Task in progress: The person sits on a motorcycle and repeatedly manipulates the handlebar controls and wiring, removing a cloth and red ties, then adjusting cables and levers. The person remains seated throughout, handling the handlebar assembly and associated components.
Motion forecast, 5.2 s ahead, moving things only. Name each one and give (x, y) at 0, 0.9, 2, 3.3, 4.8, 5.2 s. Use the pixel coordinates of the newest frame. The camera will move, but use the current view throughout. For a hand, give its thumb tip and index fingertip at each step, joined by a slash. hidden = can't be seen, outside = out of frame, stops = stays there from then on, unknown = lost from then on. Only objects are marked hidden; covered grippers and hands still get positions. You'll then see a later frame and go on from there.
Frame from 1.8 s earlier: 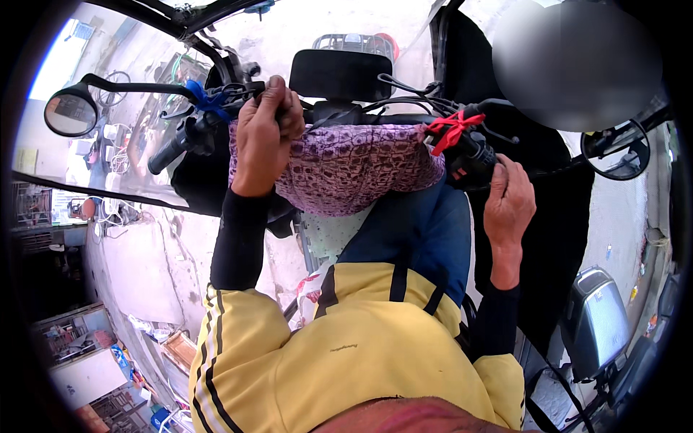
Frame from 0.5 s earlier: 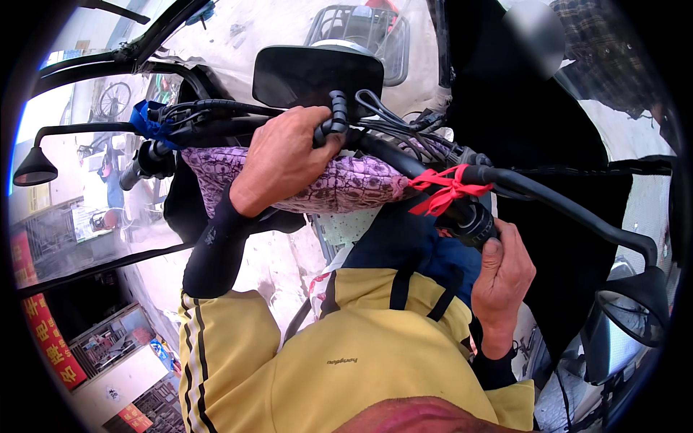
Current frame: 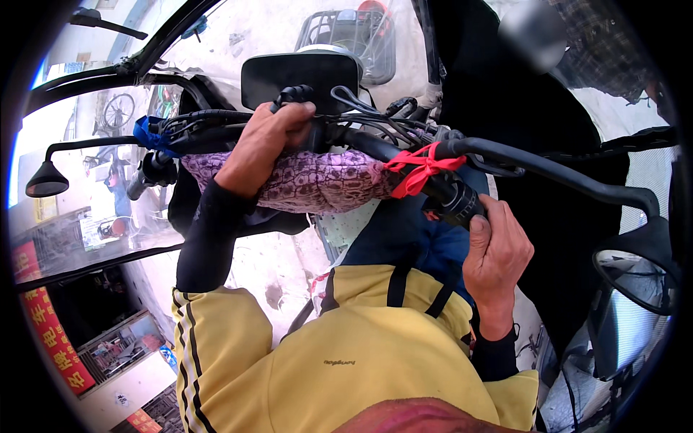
black spiral cable wrap: (293, 95) (293, 93) (315, 171) (324, 213) (309, 87) (299, 19)
black handlebar with mirrors: (309, 135) (312, 125) (299, 124) (299, 124) (300, 115) (298, 116)
left hand: (311, 106)/(290, 135) (303, 110)/(297, 128) (308, 218)/(303, 213) (312, 126)/(264, 113) (315, 124)/(266, 109) (316, 120)/(269, 107)
right hand: (473, 211)/(480, 203) (478, 192)/(484, 186) (327, 188)/(310, 146) (334, 180)/(321, 153) (366, 120)/(358, 163) (341, 72)/(344, 123)

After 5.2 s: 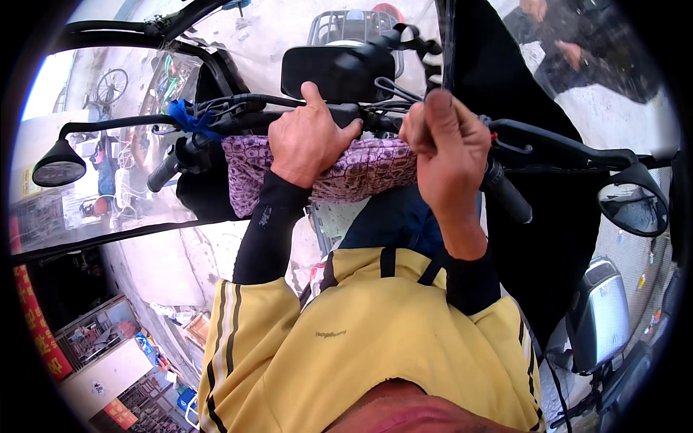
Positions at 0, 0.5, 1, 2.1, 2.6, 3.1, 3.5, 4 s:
black spiral cable wrap: (401, 38) (386, 58) (377, 91) (369, 76) (376, 70) (375, 59) hidden hidden
red ribbon tie: (493, 136) (493, 136) (493, 136) (493, 136) (493, 136) (493, 136) (483, 152) (469, 140)
black handlebar with mirrors: (341, 116) (324, 122) (324, 122) (324, 122) (324, 122) (348, 131) (332, 117) (332, 117)
left hand: (353, 122)/(310, 101) (381, 130)/(388, 108) (416, 157)/(421, 144) (395, 93)/(400, 77) (391, 87)/(402, 84) (376, 66)/(377, 60) (444, 173)/(455, 138) (439, 135)/(446, 111)
right hand: (433, 99)/(417, 139) (421, 116)/(403, 152) (430, 132)/(418, 162) (403, 114)/(412, 114) (409, 122)/(415, 114) (492, 158)/(503, 144) (455, 139)/(475, 135) (481, 116)/(485, 113)

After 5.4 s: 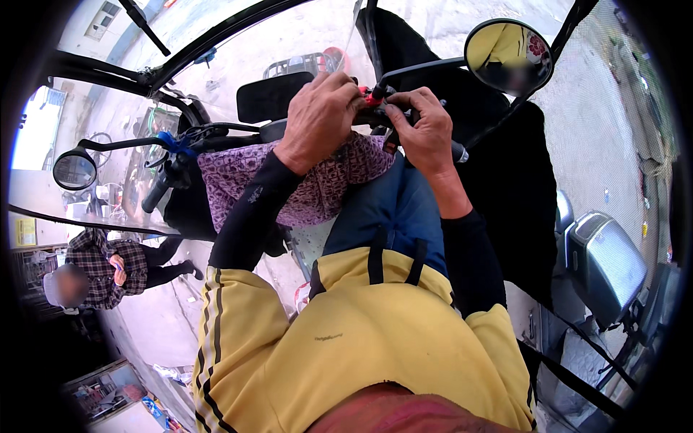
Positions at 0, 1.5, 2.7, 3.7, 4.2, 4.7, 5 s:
red ribbon tie: (368, 97) (379, 98) (364, 101) (364, 103) (380, 103) (387, 117) (408, 152)
left hand: (363, 105)/(356, 94) (366, 123)/(356, 115) (374, 86)/(382, 71) (356, 89)/(346, 86) (308, 59)/(321, 60) (372, 107)/(363, 102) (358, 186)/(357, 178)
right hand: (390, 108)/(393, 100) (389, 110)/(391, 103) (387, 99)/(392, 92) (382, 98)/(387, 87) (387, 97)/(392, 84) (392, 100)/(396, 89) (400, 101)/(402, 90)

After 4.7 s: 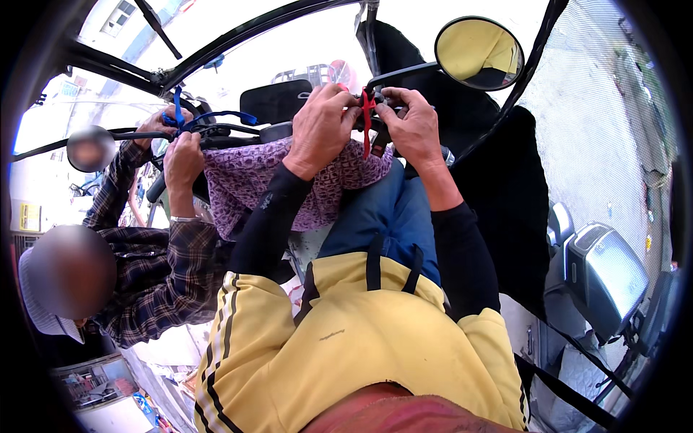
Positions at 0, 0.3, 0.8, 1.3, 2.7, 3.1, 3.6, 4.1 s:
red ribbon tie: (366, 115) (362, 134) (353, 120) (342, 128) (316, 107) (330, 105) (348, 115) (317, 173)
left hand: (361, 111)/(354, 107) (338, 178)/(341, 173) (347, 126)/(340, 111) (318, 100)/(328, 101) (315, 99)/(303, 99) (341, 125)/(336, 116) (344, 119)/(340, 113) (345, 116)/(335, 106)

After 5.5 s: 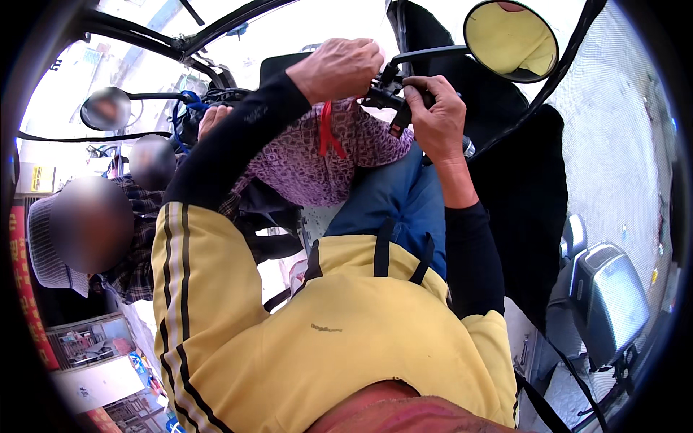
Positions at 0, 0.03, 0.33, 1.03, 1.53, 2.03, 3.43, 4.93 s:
purple patterned cloth bag: (314, 162) (314, 162) (314, 162) (314, 162) (314, 162) (314, 162) (268, 218) (188, 229)
red ribbon tie: (328, 128) (328, 128) (334, 121) (335, 122) (335, 124) (346, 108) (361, 187) hidden
left hand: (365, 72)/(366, 62) (366, 68)/(371, 58) (365, 79)/(360, 76) (364, 83)/(353, 82) (359, 76)/(355, 67) (361, 69)/(367, 61) (335, 226)/(332, 218) (323, 105)/(320, 81)
right hand: (410, 88)/(408, 82) (410, 88)/(409, 82) (412, 89)/(411, 83) (414, 89)/(413, 83) (409, 83)/(410, 77) (410, 87)/(411, 81) (406, 88)/(406, 83) (403, 56)/(398, 57)

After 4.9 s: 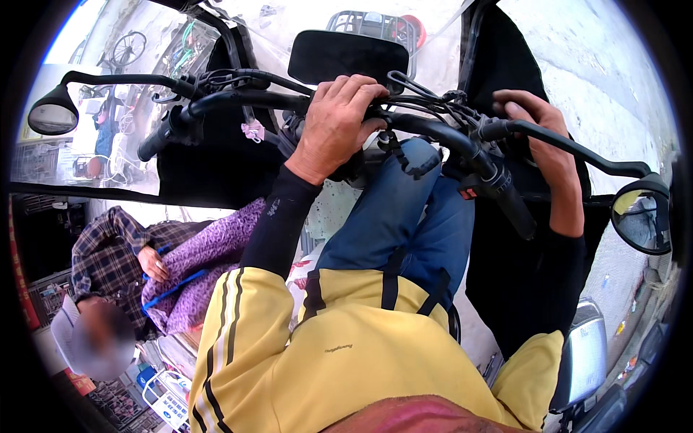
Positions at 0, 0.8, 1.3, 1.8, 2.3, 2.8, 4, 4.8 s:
black spiral cable wrap: (405, 162) (405, 162) (405, 162) (405, 162) (405, 162) (405, 162) outside outside
black handlebar with mirrors: (341, 110) (348, 74) outside (369, 21) (372, 37) (361, 40) (358, 32) (358, 32)
left hand: (377, 121)/(384, 90) (327, 89)/(322, 82) outside/(361, 2) (354, 11)/(354, 31) (361, 15)/(359, 37) (389, 48)/(397, 20) (381, 18)/(401, 0) (400, 23)/(413, 16)
right hand: (506, 102)/(495, 93) (451, 72)/(442, 71) (442, 12)/(436, 14) (444, 43)/(440, 43) (517, 75)/(514, 71) (448, 30)/(432, 35) (425, 7)/(418, 5) outside

